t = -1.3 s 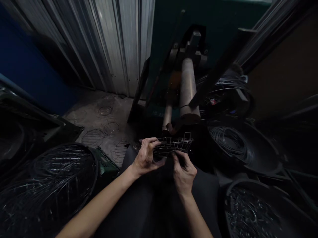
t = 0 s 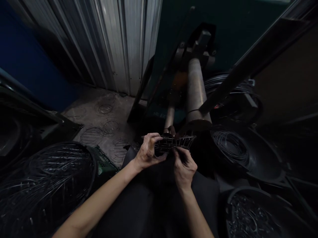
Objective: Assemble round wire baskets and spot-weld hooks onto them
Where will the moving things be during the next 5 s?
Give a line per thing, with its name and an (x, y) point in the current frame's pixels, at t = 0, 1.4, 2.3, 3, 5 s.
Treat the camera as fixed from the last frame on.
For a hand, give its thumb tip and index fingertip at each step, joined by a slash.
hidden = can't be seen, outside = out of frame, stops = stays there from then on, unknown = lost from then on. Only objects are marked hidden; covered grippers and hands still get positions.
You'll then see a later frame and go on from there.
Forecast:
round wire basket: (172, 144) (173, 175) (179, 181) (176, 164) (179, 183)
small wire hook: hidden hidden (186, 181) (178, 163) hidden
left hand: (166, 153)/(163, 138) (155, 182)/(160, 161) (164, 188)/(174, 172) (161, 172)/(173, 158) (173, 192)/(182, 174)

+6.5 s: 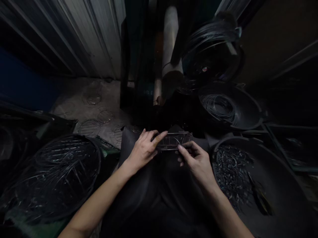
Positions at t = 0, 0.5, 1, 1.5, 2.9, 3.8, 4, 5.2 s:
round wire basket: (171, 141) (165, 129) (163, 116) (163, 113) (162, 110) (166, 139) (167, 142) (163, 128)
small wire hook: (178, 141) (167, 129) (164, 117) (164, 114) (163, 112) hidden hidden hidden
left hand: (155, 148)/(167, 131) (149, 138)/(159, 122) (147, 125)/(154, 109) (145, 121)/(154, 106) (147, 119)/(154, 104) (148, 147)/(150, 129) (151, 150)/(156, 130) (151, 137)/(156, 122)
right hand: (179, 145)/(180, 150) (166, 133)/(167, 134) (164, 121)/(163, 122) (163, 118)/(163, 118) (162, 117)/(162, 115) (227, 179)/(229, 183) (241, 177)/(240, 180) (165, 132)/(166, 133)

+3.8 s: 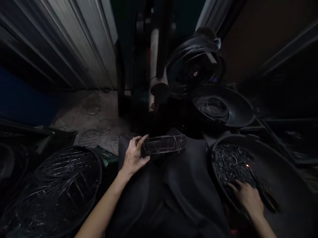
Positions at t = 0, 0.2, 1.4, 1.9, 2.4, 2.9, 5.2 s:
round wire basket: (163, 144) (165, 147) (158, 134) (158, 127) (157, 120) (157, 119) (162, 129)
small wire hook: hidden hidden (161, 133) (160, 126) (159, 119) (158, 118) hidden
left hand: (147, 154)/(147, 135) (150, 156)/(152, 136) (149, 143)/(151, 128) (147, 137)/(150, 122) (147, 130)/(150, 116) (147, 127)/(150, 115) (150, 140)/(151, 123)
right hand: (229, 180)/(232, 184) (240, 176)/(241, 179) (161, 137)/(162, 139) (159, 131)/(160, 131) (159, 124)/(160, 124) (158, 123)/(158, 123) (200, 150)/(199, 147)

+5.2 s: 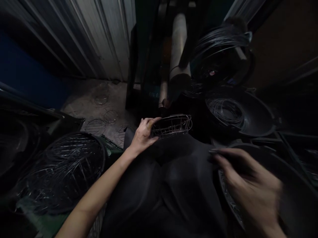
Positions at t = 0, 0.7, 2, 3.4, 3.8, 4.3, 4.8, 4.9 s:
round wire basket: (171, 126) (171, 130) (169, 114) (169, 137) (173, 146) (173, 141) (166, 130) (166, 128)
small wire hook: (212, 152) (174, 128) (167, 113) hidden hidden hidden hidden hidden
small wire hook: hidden hidden hidden hidden (205, 174) (177, 144) (167, 130) (166, 127)
left hand: (156, 135)/(160, 118) (157, 135)/(168, 121) (157, 123)/(161, 108) (153, 145)/(153, 127) (156, 153)/(161, 134) (160, 148)/(163, 131) (155, 139)/(160, 124) (155, 137)/(159, 122)
right hand: (211, 153)/(210, 149) (174, 129)/(174, 131) (167, 117)/(167, 117) (235, 183)/(237, 187) (211, 170)/(210, 169) (177, 147)/(178, 149) (167, 135)/(167, 135) (167, 133)/(167, 133)

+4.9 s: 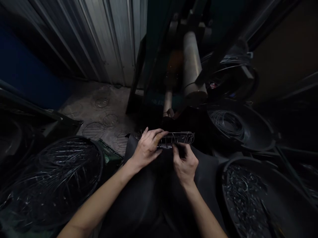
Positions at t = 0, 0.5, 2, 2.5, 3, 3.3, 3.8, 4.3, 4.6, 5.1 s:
round wire basket: (173, 139) (173, 131) (170, 125) (174, 155) (180, 158) (182, 154) (177, 146) (174, 135) (174, 130) (173, 127)
small wire hook: (174, 139) (175, 130) hidden hidden hidden hidden hidden hidden hidden hidden
small wire hook: hidden hidden hidden hidden (229, 192) (211, 191) (182, 144) (176, 133) (177, 128) (176, 126)
left hand: (161, 148)/(167, 133) (161, 138)/(168, 124) (153, 134)/(149, 117) (157, 161)/(162, 143) (162, 163)/(173, 146) (165, 158)/(172, 140) (162, 150)/(176, 139) (161, 141)/(172, 128) (161, 136)/(172, 123) (160, 133)/(171, 121)
right hand: (174, 145)/(174, 145) (174, 135)/(174, 137) (231, 182)/(234, 183) (239, 201)/(242, 208) (230, 192)/(226, 193) (212, 189)/(207, 185) (183, 147)/(181, 149) (176, 139)/(176, 138) (176, 134)/(176, 133) (175, 132)/(175, 130)

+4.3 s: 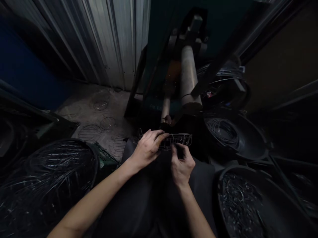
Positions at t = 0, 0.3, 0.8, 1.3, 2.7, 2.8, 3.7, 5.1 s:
round wire basket: (171, 141) (171, 136) (171, 133) (170, 132) (172, 165) (175, 165) (173, 147) (172, 131)
small wire hook: (173, 140) (174, 135) (173, 133) (171, 132) hidden hidden hidden hidden
small wire hook: hidden hidden hidden hidden hidden hidden (172, 146) (171, 134)
left hand: (158, 147)/(169, 135) (159, 142)/(169, 130) (157, 139)/(168, 127) (159, 136)/(168, 126) (163, 170)/(169, 153) (164, 171)/(169, 153) (164, 154)/(168, 139) (165, 138)/(167, 123)
right hand: (173, 146)/(173, 145) (173, 140)/(173, 139) (172, 138)/(173, 137) (172, 136)/(171, 135) (246, 221)/(250, 225) unknown

